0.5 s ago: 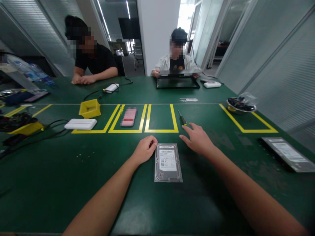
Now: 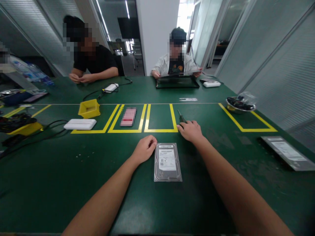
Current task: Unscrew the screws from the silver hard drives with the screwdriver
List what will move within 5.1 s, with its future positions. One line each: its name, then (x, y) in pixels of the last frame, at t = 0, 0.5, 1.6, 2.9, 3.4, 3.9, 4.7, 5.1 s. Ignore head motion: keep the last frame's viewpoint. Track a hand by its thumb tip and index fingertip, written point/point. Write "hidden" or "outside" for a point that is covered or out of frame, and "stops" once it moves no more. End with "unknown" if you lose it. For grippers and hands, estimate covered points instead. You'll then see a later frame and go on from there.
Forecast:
black and yellow screwdriver: (182, 119) (182, 118) (180, 116) (176, 141) (169, 131) (171, 121) (170, 123) (164, 125)
right hand: (178, 126)/(181, 125) (179, 122)/(181, 121) (178, 119)/(175, 118) (164, 150)/(164, 144) (168, 133)/(167, 132) (166, 125)/(163, 120) (163, 127)/(162, 117) (160, 125)/(161, 119)

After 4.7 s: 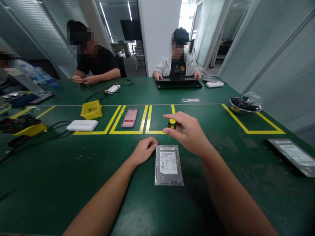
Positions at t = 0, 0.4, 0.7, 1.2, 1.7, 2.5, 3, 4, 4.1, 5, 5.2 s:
black and yellow screwdriver: (171, 126) (165, 128) (163, 130) (162, 130) (161, 131) (160, 131) (161, 131) (161, 131) (162, 132) (160, 133) (159, 134)
right hand: (164, 130)/(163, 119) (161, 128)/(161, 121) (159, 128)/(159, 124) (161, 126)/(159, 122) (159, 128)/(158, 125) (158, 129)/(157, 126) (158, 130)/(157, 126) (158, 129)/(160, 127) (158, 128)/(161, 127) (158, 129)/(156, 125) (157, 131)/(155, 125)

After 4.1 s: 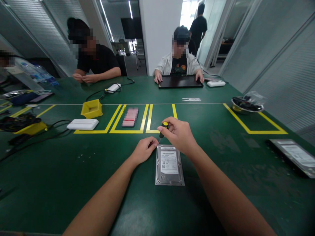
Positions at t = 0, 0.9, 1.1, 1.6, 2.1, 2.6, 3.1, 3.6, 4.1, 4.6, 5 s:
black and yellow screwdriver: (163, 131) (161, 132) (160, 133) (158, 133) (158, 134) stops
right hand: (159, 128)/(163, 126) (159, 129)/(157, 125) (158, 131)/(156, 125) (157, 132)/(155, 127) (158, 133)/(153, 127) stops

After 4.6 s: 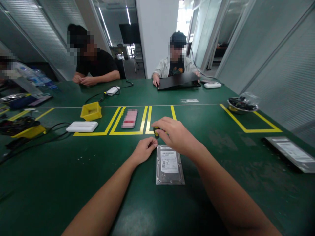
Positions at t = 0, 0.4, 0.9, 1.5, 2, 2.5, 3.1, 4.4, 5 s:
left hand: (157, 144)/(156, 147) (157, 144)/(156, 147) (156, 144)/(156, 147) (156, 145)/(156, 147) (154, 146)/(156, 148) (160, 149)/(158, 148) stops

